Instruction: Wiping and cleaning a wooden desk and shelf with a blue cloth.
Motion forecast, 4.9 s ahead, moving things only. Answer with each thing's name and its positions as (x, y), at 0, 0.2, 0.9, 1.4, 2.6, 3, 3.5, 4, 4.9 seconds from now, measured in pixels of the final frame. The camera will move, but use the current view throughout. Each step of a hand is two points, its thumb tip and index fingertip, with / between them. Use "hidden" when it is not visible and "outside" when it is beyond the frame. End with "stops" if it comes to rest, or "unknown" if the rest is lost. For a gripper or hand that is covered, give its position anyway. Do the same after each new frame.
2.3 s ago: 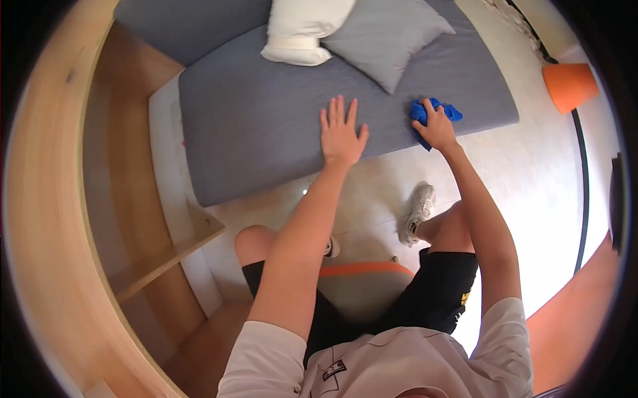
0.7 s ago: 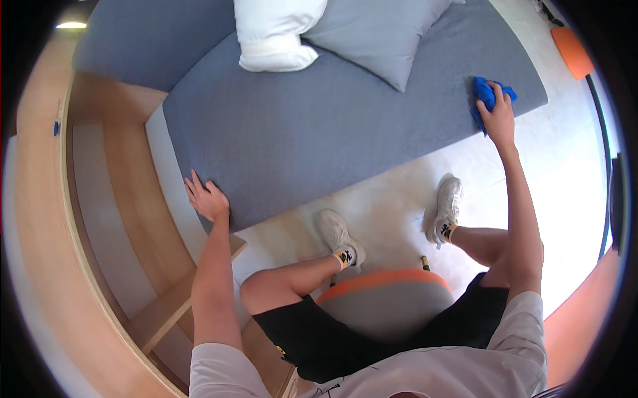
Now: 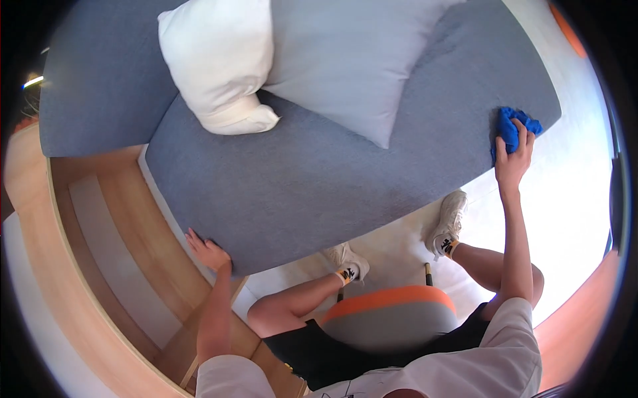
blue cloth: (516, 127) (514, 131) hidden (37, 178) (34, 178) (34, 178) (50, 184) (55, 199) (45, 182)
blue-handled screwdriver: (52, 193) (52, 193) (52, 193) (52, 193) (65, 207) (63, 227) stops
wrapped disposable chopsticks: hidden hidden (35, 203) (35, 203) (61, 207) (61, 221) stops
left hand: (206, 240)/(189, 228) (207, 239)/(190, 230) (65, 248)/(68, 243) (92, 227)/(93, 239) (84, 229)/(84, 237) stops
right hand: (500, 136)/(512, 119) (499, 137)/(513, 121) (42, 233)/(40, 199) (72, 165)/(65, 161) (74, 196)/(71, 195) (54, 199)/(46, 194) (66, 180)/(61, 182) (70, 196)/(64, 195) (66, 171)/(58, 173)

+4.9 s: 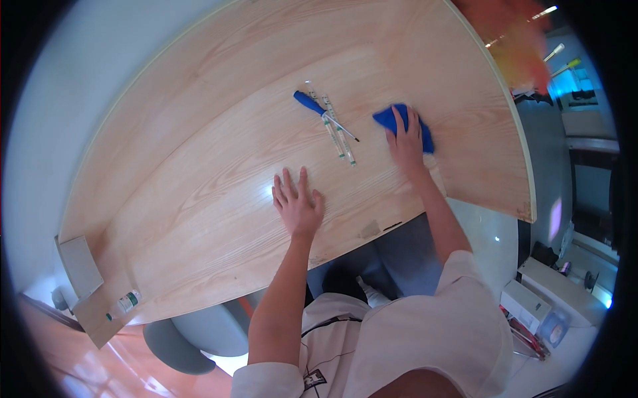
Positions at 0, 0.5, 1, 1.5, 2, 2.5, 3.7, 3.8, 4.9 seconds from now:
blue cloth: (404, 124) (365, 71) (384, 200) (366, 210) (366, 210) (365, 197) (331, 78) (336, 74) (343, 179)
blue-handled screwdriver: (323, 112) (323, 112) (323, 112) (320, 109) (379, 65) (344, 97) stops
wrapped disposable chopsticks: (334, 127) (334, 127) (334, 127) (331, 109) (386, 76) (390, 86) stops
right hand: (388, 130)/(395, 108) (354, 76)/(359, 56) (373, 202)/(385, 179) (330, 132)/(328, 112) (387, 83)/(391, 68) (364, 208)/(360, 187) (330, 98)/(327, 79) (333, 83)/(332, 66) (331, 178)/(329, 158)

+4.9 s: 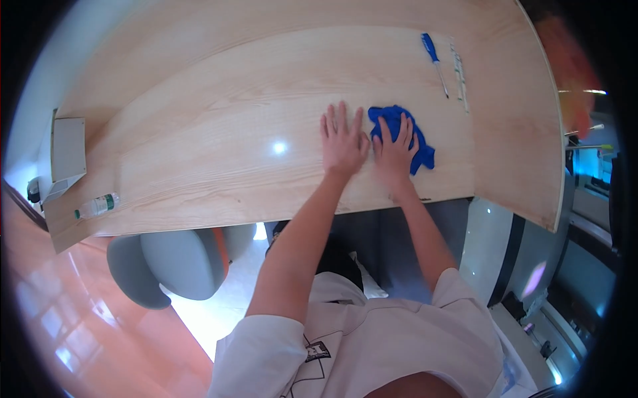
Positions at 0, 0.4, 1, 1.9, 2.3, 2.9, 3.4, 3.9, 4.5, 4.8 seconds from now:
blue cloth: (401, 133) (393, 41) (411, 147) (368, 168) (345, 63) (313, 158) (304, 186) (309, 111) (317, 60) (298, 126)
left hand: (363, 134)/(358, 108) (367, 142)/(363, 114) (364, 136)/(360, 110) (386, 161)/(380, 137) (360, 60)/(343, 38) (326, 155)/(319, 143) (320, 168)/(308, 163) (322, 91)/(308, 89) (328, 41)/(309, 36) (316, 106)/(301, 104)
right hand: (376, 136)/(381, 117) (369, 40)/(377, 27) (384, 149)/(395, 133) (408, 118)/(415, 101) (410, 122)/(418, 106) (409, 121)/(417, 105) (414, 119)/(421, 102) (416, 123)/(424, 106) (417, 125)/(424, 107) (418, 119)/(425, 101)

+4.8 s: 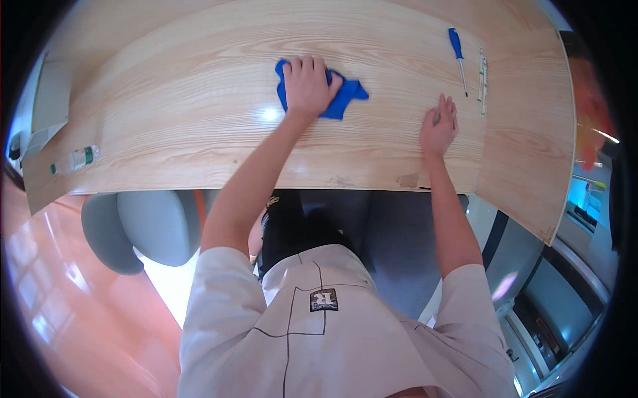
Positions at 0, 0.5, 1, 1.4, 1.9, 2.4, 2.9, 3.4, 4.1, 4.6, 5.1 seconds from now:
blue cloth: (318, 90) (272, 168) (260, 73) (282, 24) (261, 137) (213, 136) (211, 59) (268, 54) (212, 140) (185, 77) (237, 48)
left hand: (335, 74)/(318, 70) (285, 155)/(273, 151) (272, 51)/(259, 53) (295, 6)/(281, 6) (273, 121)/(262, 118) (218, 115)/(208, 117) (216, 38)/(206, 44) (279, 37)/(265, 38) (214, 120)/(205, 122) (190, 55)/(180, 62) (245, 30)/(234, 30)
right hand: (432, 109)/(443, 94) (391, 94)/(397, 73) (363, 82)/(370, 61) (362, 82)/(370, 63) (367, 71)/(371, 54) (327, 62)/(335, 42) (311, 64)/(318, 44) (318, 59)/(317, 38) (322, 51)/(320, 32) (321, 57)/(320, 40) (335, 62)/(332, 44)

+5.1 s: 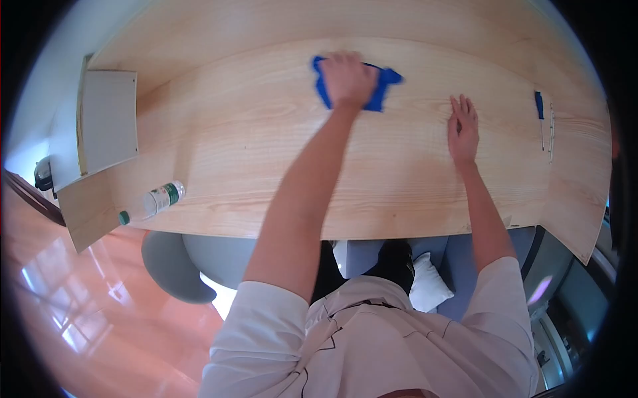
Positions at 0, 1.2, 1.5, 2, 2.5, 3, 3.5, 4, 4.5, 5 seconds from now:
blue cloth: (356, 85) (261, 88) (277, 67) (363, 191) (273, 207) (235, 109) (318, 154) (276, 208) (226, 182) (224, 103)
left hand: (366, 67)/(348, 63) (268, 70)/(253, 70) (284, 47)/(265, 45) (382, 190)/(376, 177) (281, 193)/(271, 192) (237, 90)/(223, 94) (334, 143)/(322, 136) (284, 196)/(273, 194) (225, 166)/(217, 168) (224, 83)/(211, 91)
right hand: (452, 114)/(450, 97) (448, 115)/(447, 96) (446, 112)/(445, 93) (449, 111)/(448, 93) (364, 102)/(364, 83) (349, 103)/(350, 84) (369, 95)/(364, 85) (338, 110)/(343, 88) (312, 123)/(322, 102) (305, 132)/(319, 111)

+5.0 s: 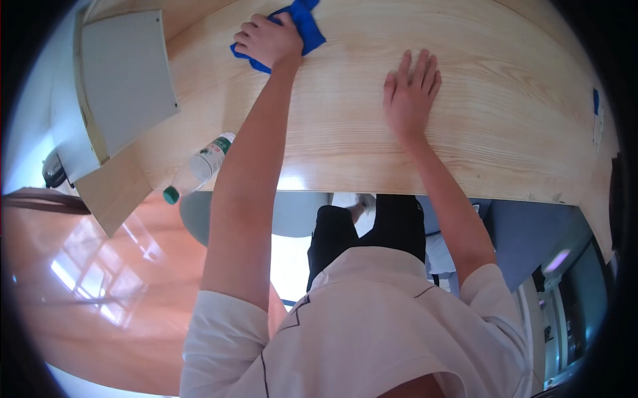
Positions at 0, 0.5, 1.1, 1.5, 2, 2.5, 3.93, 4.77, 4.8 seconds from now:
blue cloth: (281, 37) (339, 117) (290, 135) (276, 65) (293, 21) (318, 117) (248, 81) (253, 154) (249, 154)
left hand: (280, 14)/(262, 24) (355, 106)/(340, 100) (296, 120)/(285, 115) (279, 48)/(260, 47) (296, 5)/(272, 6) (335, 106)/(321, 96) (249, 66)/(236, 67) (260, 141)/(251, 138) (255, 141)/(246, 138)
right hand: (392, 75)/(409, 54) (405, 62)/(412, 40) (376, 80)/(402, 66) (369, 87)/(395, 74) (361, 88)/(383, 74) (383, 82)/(401, 66) (382, 86)/(408, 72) (392, 78)/(417, 65) (393, 78)/(418, 65)

